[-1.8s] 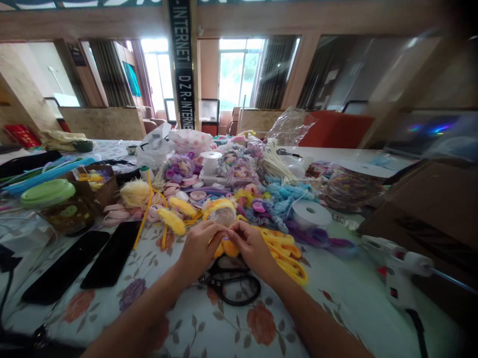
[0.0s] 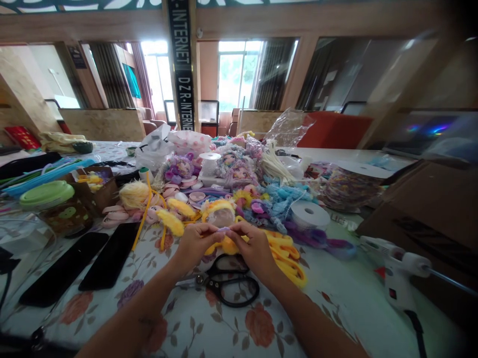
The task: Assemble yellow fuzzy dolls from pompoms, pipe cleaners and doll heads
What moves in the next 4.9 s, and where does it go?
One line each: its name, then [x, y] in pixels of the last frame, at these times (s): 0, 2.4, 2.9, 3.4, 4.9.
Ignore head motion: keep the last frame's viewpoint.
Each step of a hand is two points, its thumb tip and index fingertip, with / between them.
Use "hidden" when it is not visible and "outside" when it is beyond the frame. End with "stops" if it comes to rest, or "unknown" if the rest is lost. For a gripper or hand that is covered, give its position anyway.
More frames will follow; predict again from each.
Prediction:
purple bow with two yellow pompoms: [223, 241] [274, 219] [272, 217] [256, 222] [234, 236]
right hand: [226, 231]/[227, 236] [282, 206]/[285, 211] [280, 205]/[282, 210] [261, 214]/[262, 219] [239, 222]/[238, 228]

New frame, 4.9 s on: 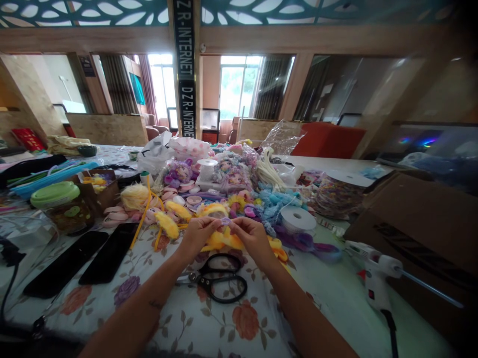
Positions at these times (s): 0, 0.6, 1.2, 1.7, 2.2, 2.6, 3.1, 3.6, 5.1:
purple bow with two yellow pompoms: [226, 236] [225, 236] [227, 231] [219, 239] [214, 241] [215, 241] [216, 240] [218, 239] [217, 246]
doll head with yellow fuzzy trim: [215, 213] [215, 213] [215, 213] [214, 217] [209, 202] [210, 208] [207, 210] [212, 213] [217, 213]
left hand: [221, 219]/[221, 231] [223, 225]/[221, 235] [199, 204]/[200, 209] [212, 216]/[209, 209] [209, 220]/[194, 187] [215, 226]/[214, 213] [209, 212]/[218, 213] [214, 215]/[221, 213] [220, 236]/[221, 220]
right hand: [230, 222]/[229, 228] [228, 225]/[227, 228] [232, 221]/[232, 227] [220, 231]/[220, 233] [221, 234]/[219, 234] [222, 232]/[220, 232] [223, 229]/[221, 230] [224, 227]/[224, 229] [224, 232]/[226, 212]

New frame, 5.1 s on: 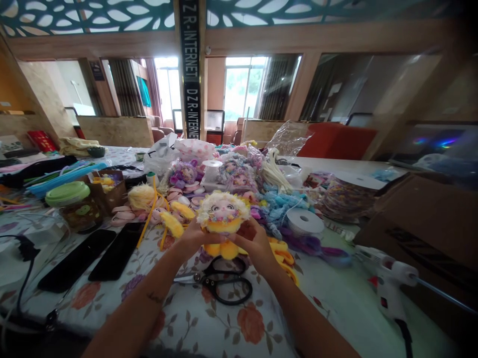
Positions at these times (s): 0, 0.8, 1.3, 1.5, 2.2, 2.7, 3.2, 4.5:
purple bow with two yellow pompoms: [222, 247] [223, 240] [226, 244] [225, 244] [223, 244] [218, 248] [225, 236] [230, 246]
left hand: [226, 237]/[226, 221] [226, 229]/[226, 212] [228, 234]/[229, 215] [228, 233]/[229, 214] [229, 233]/[231, 220] [226, 227]/[228, 219] [218, 218]/[221, 214] [228, 225]/[224, 233]
right hand: [230, 233]/[231, 214] [236, 222]/[236, 214] [230, 226]/[232, 214] [230, 226]/[232, 214] [234, 228]/[231, 228] [225, 236]/[226, 227] [228, 228]/[231, 232] [227, 228]/[230, 235]

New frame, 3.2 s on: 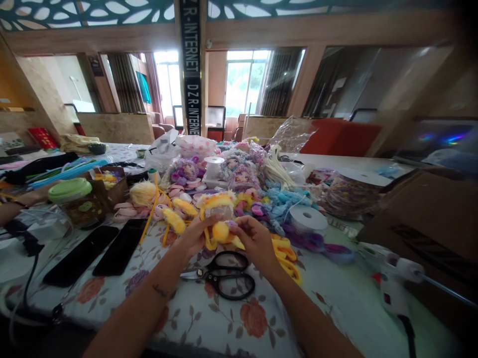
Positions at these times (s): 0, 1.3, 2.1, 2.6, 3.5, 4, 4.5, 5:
purple bow with two yellow pompoms: [228, 233] [233, 242] [237, 245] [235, 244] [232, 253] [227, 247] [230, 245] [229, 240]
left hand: [221, 215]/[224, 211] [231, 222]/[227, 230] [228, 224]/[225, 231] [229, 223]/[231, 230] [229, 235]/[230, 236] [227, 228]/[224, 232] [231, 231]/[226, 235] [229, 225]/[224, 231]
right hand: [231, 224]/[234, 229] [230, 225]/[233, 231] [234, 229]/[236, 236] [238, 225]/[239, 230] [233, 234]/[236, 239] [231, 231]/[230, 236] [231, 233]/[234, 239] [230, 227]/[232, 233]

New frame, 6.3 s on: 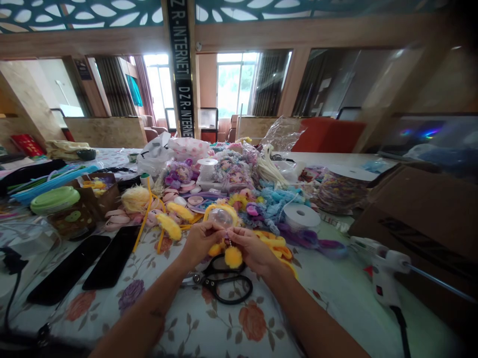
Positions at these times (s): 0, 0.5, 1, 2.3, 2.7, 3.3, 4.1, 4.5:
purple bow with two yellow pompoms: [226, 249] [226, 238] [227, 236] [217, 247] [206, 254] [207, 254] [209, 248] [209, 247]
doll head with yellow fuzzy trim: [220, 217] [220, 217] [220, 217] [212, 213] [204, 215] [204, 216] [206, 219] [208, 220]
left hand: [227, 232]/[226, 234] [215, 216]/[219, 219] [216, 213]/[211, 207] [220, 233]/[219, 224] [208, 226]/[207, 230] [210, 230]/[212, 228] [208, 226]/[205, 232] [207, 225]/[209, 225]
right hand: [227, 232]/[230, 239] [228, 226]/[231, 231] [233, 224]/[236, 229] [220, 239]/[220, 241] [211, 246]/[210, 250] [212, 247]/[213, 250] [217, 237]/[217, 242] [216, 238]/[216, 241]

